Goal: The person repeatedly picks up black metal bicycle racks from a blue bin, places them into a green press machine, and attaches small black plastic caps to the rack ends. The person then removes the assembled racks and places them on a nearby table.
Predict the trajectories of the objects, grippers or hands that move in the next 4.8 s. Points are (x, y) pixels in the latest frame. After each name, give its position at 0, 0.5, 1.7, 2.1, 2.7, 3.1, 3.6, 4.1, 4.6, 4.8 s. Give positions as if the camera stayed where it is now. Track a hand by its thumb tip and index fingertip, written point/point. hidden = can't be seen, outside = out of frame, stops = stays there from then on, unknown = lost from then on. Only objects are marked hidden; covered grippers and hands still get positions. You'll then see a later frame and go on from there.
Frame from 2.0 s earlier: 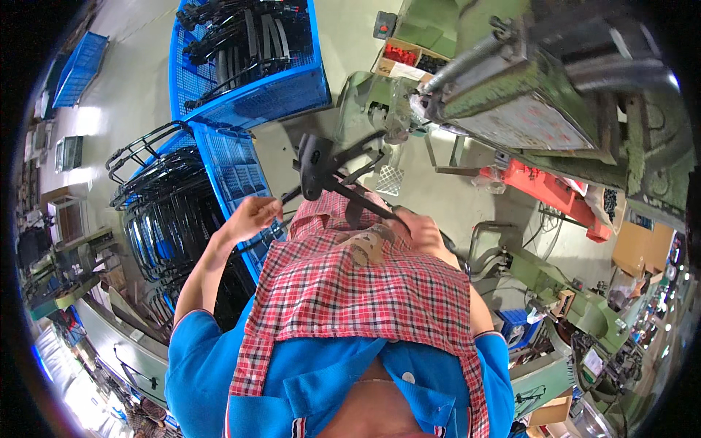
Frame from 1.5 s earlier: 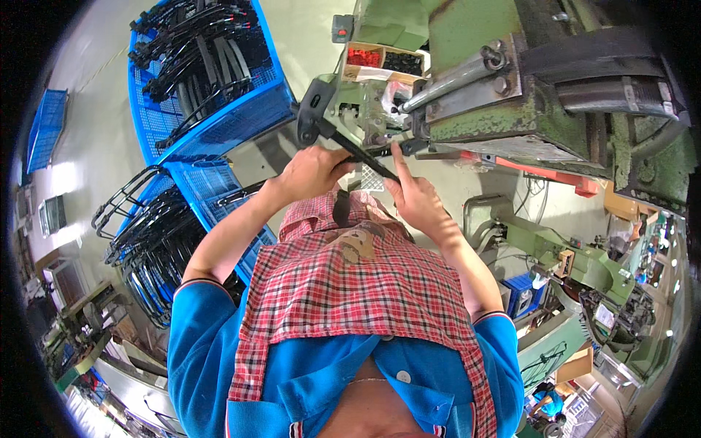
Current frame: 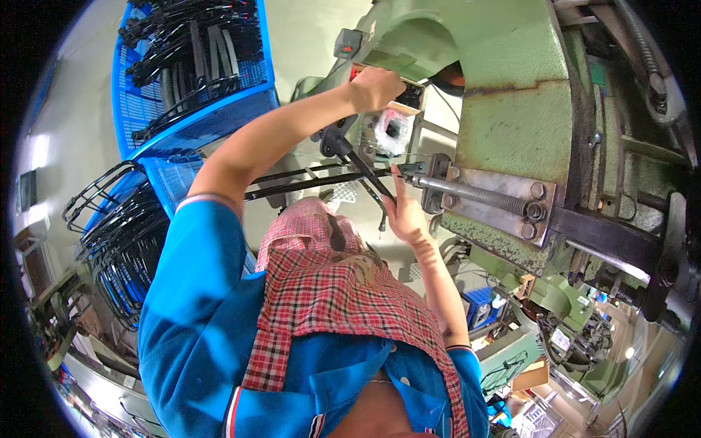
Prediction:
left hand: (391, 97)/(391, 94) (396, 91)/(396, 91) (356, 159)/(365, 144) (363, 164)/(361, 150) (363, 148)/(364, 132) (314, 163)/(309, 156) (303, 162)/(304, 160) (330, 125)/(315, 124) (362, 82)/(363, 83) (370, 67)/(372, 65)
right hand: (387, 197)/(401, 166) (387, 197)/(396, 171) (380, 183)/(390, 154) (387, 187)/(396, 161) (389, 181)/(395, 187) (391, 181)/(397, 188) (390, 179)/(399, 191) (392, 188)/(401, 197) stops

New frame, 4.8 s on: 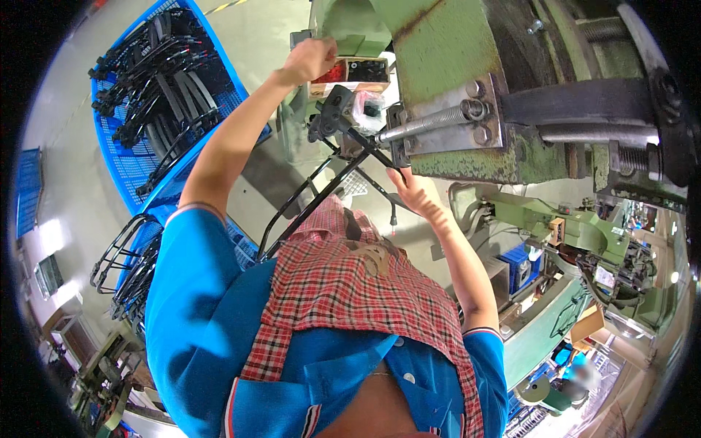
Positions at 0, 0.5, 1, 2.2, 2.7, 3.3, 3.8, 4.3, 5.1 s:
black tubular metal rack frame: (348, 166) (341, 172) (346, 166) (354, 164) (387, 225) (523, 255) (541, 237) (535, 248) (543, 252)
small red plastic cap: hidden (364, 133) (374, 144) hidden (384, 216) hidden hidden hidden hidden
left hand: (332, 58)/(333, 56) (377, 144)/(373, 150) (341, 158)/(343, 142) (310, 205)/(307, 190) (332, 228)/(323, 222) (494, 244)/(480, 249) (498, 245)/(489, 252) (538, 271)/(540, 270) (552, 242)/(556, 240)
right hand: (390, 175)/(399, 176) (389, 170)/(397, 174) (389, 168)/(397, 173) (400, 175)/(407, 181) (403, 253)/(407, 246) (529, 328)/(549, 330) (558, 281)/(576, 275) (537, 258)/(541, 256) (548, 270)/(552, 267)

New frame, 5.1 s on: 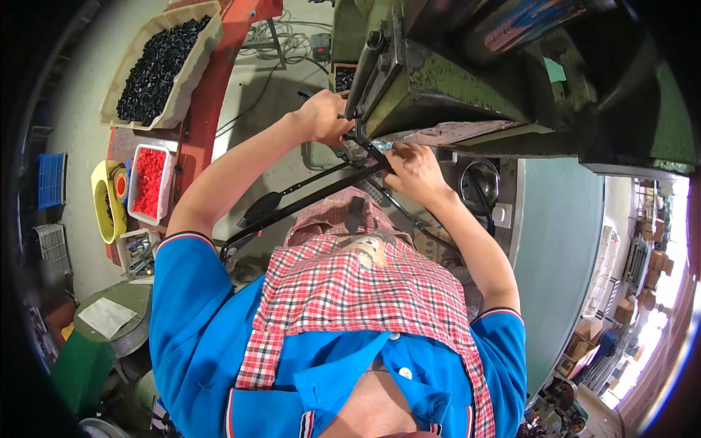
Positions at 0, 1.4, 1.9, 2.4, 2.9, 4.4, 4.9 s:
black tubular metal rack frame: (345, 181) (355, 183) (347, 170) (360, 163) (361, 160) (355, 166) (353, 165)
left hand: (345, 132)/(344, 122) (375, 106)/(379, 103) (367, 149)/(361, 148) (337, 169)/(353, 144) (332, 158)/(348, 144) (306, 172)/(300, 162) (308, 178)/(303, 169)
right hand: (389, 175)/(391, 155) (390, 174)/(387, 155) (378, 165)/(381, 146) (371, 162)/(374, 138) (381, 157)/(367, 149) (409, 202)/(412, 191) (413, 200)/(414, 190)

